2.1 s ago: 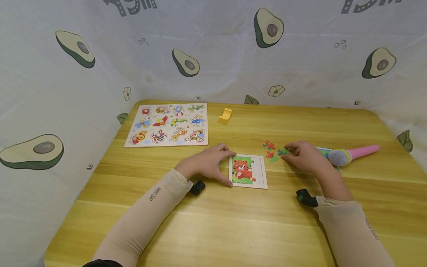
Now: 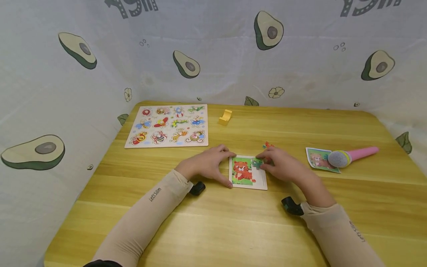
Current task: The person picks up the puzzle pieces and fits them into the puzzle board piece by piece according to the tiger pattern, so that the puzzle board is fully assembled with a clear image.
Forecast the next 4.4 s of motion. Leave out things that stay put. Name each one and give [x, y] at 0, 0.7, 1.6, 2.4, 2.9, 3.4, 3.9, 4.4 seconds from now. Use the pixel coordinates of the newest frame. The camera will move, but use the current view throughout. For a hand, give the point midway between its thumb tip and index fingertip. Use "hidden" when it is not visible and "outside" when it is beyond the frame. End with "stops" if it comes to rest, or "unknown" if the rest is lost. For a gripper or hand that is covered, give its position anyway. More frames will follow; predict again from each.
right hand: [268, 164] [263, 165] [263, 167] [283, 151] [282, 155] [281, 160] stops

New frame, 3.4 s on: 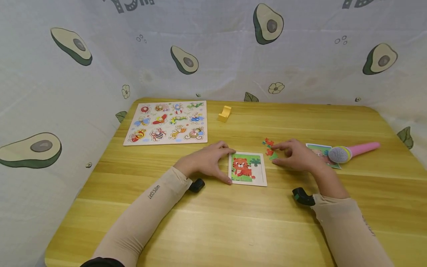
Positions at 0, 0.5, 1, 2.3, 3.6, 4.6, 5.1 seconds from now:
orange and light green puzzle piece: [272, 154] [271, 154] [271, 155] [265, 169] [257, 175] stops
right hand: [281, 156] [281, 157] [281, 158] [276, 172] [266, 177] stops

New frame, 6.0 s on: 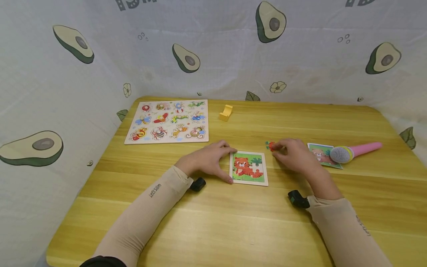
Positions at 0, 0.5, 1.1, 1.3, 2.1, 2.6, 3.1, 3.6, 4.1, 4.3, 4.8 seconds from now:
orange and dark green puzzle piece: [271, 145] [271, 151] [271, 152] [271, 153] [264, 157] [258, 168] [257, 168] [257, 167] [257, 168] [257, 168] hidden
right hand: [281, 152] [279, 151] [282, 152] [282, 153] [277, 159] [270, 168] [269, 170] [265, 169] stops

